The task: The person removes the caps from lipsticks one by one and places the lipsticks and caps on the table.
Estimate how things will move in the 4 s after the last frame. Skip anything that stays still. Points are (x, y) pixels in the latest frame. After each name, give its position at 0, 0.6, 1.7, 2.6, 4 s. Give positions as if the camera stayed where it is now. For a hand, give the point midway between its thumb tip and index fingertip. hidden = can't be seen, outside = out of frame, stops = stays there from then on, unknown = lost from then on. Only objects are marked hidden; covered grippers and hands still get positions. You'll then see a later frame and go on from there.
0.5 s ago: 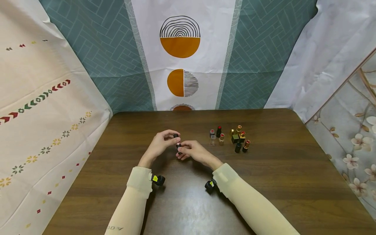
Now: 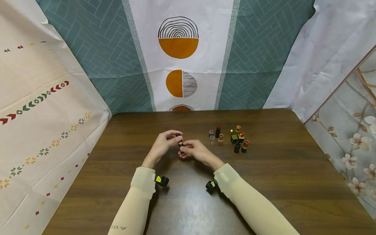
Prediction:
black lipstick cap: (179, 137) (178, 138) (180, 131) (194, 133) hidden
pink lipstick in black tube: (181, 149) (181, 149) (187, 144) (207, 133) hidden
left hand: (180, 136) (179, 136) (177, 126) (194, 129) unknown
right hand: (178, 148) (178, 149) (185, 150) (204, 135) unknown

